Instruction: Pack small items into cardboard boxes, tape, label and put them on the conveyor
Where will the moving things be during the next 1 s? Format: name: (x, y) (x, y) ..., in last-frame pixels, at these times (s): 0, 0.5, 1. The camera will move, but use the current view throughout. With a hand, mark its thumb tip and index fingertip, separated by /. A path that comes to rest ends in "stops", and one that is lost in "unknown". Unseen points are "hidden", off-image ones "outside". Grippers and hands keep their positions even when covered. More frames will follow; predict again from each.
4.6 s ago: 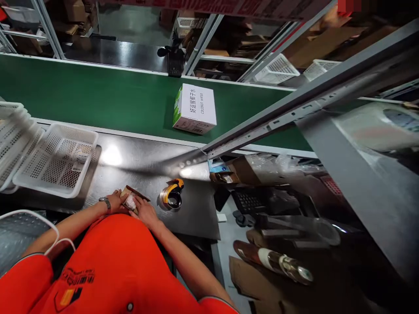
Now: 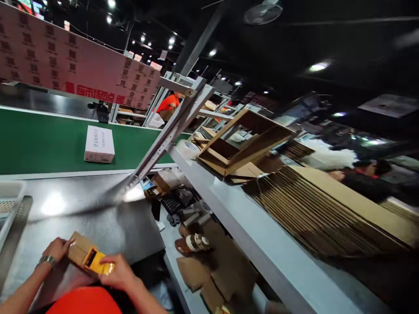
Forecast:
small brown cardboard box: (81, 250) (89, 247) (98, 244)
yellow tape dispenser: hidden (103, 262) (112, 253)

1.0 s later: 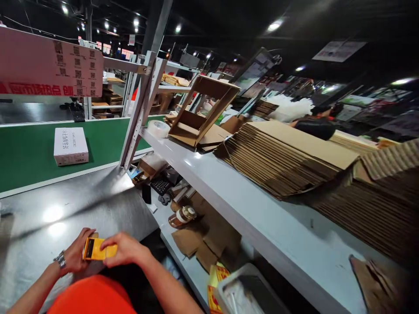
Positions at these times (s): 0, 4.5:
small brown cardboard box: (89, 245) (51, 235)
yellow tape dispenser: (99, 249) (95, 217)
left hand: (87, 265)/(101, 232) (62, 239)/(61, 239)
right hand: (104, 265)/(99, 252) (63, 244)/(64, 246)

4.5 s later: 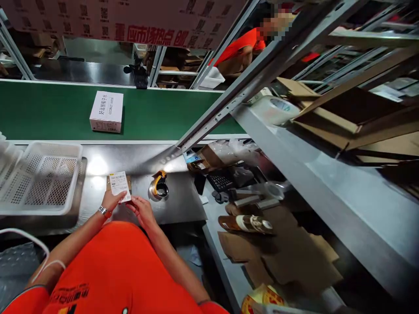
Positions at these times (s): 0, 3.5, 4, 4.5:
white shipping label: (119, 185) (129, 196) (124, 191) (120, 187)
right hand: (131, 196)/(128, 198) (132, 197)/(138, 198) unknown

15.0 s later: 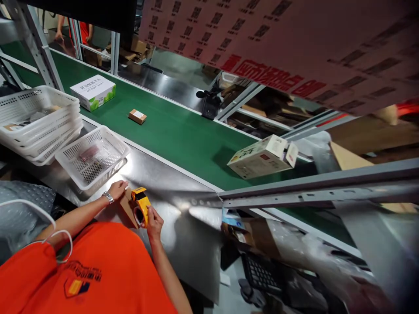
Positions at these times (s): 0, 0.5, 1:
left hand: (129, 182)/(128, 188) (122, 183)/(119, 189) (121, 191)/(123, 185)
right hand: (149, 208)/(143, 207) (136, 216)/(138, 207) (136, 217)/(137, 210)

